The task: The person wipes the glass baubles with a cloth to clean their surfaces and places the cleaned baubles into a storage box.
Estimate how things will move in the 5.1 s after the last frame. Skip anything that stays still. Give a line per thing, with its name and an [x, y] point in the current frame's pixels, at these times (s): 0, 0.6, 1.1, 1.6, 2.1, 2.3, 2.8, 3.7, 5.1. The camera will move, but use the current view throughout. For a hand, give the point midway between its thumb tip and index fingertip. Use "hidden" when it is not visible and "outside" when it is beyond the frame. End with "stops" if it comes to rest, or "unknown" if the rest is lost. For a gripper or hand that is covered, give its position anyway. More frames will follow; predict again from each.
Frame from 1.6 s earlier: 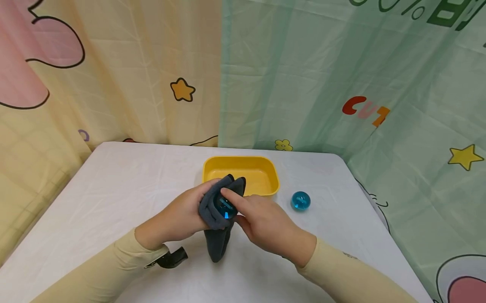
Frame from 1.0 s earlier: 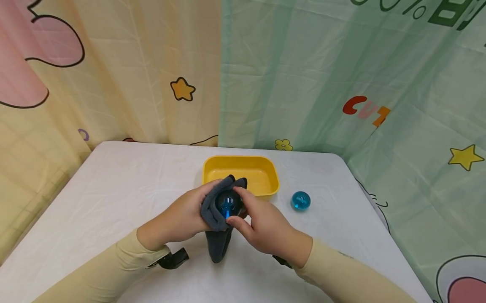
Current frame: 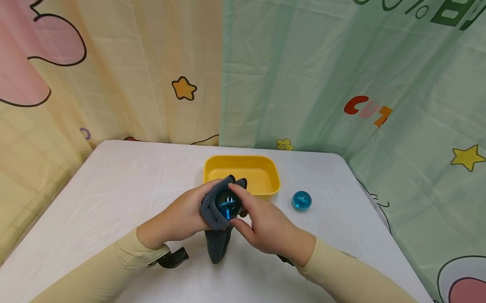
right hand: [227, 206] [229, 207] [227, 208] [230, 203] [231, 211] [233, 213] [231, 209] stops

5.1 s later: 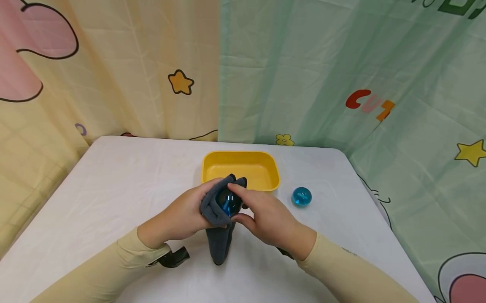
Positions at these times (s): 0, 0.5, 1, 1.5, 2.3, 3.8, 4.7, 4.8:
dark gray cloth: [216, 220] [216, 219] [211, 218] [202, 207] [180, 203] [182, 207] stops
blue glass bauble: [229, 202] [227, 200] [221, 199] [220, 187] [236, 167] [240, 182] [233, 185] [233, 185]
left hand: [231, 204] [228, 201] [224, 199] [205, 192] [177, 189] [178, 193] stops
right hand: [228, 204] [225, 199] [221, 200] [222, 188] [233, 168] [236, 185] [279, 173] [287, 181]

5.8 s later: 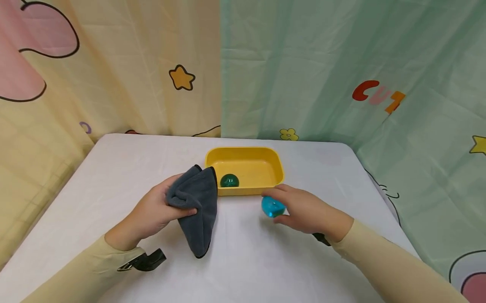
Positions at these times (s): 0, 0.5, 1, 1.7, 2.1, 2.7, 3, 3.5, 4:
dark gray cloth: [197, 206] [211, 216] [214, 215] [213, 218] [211, 215] [211, 220] stops
blue glass bauble: [273, 205] [224, 202] [223, 197] [222, 200] [220, 198] [221, 203] stops
left hand: [195, 193] [219, 203] [223, 199] [222, 200] [219, 201] [222, 205] [220, 203] stops
right hand: [266, 210] [220, 205] [224, 202] [224, 204] [223, 215] [222, 210] [222, 206] [220, 219] [217, 208]

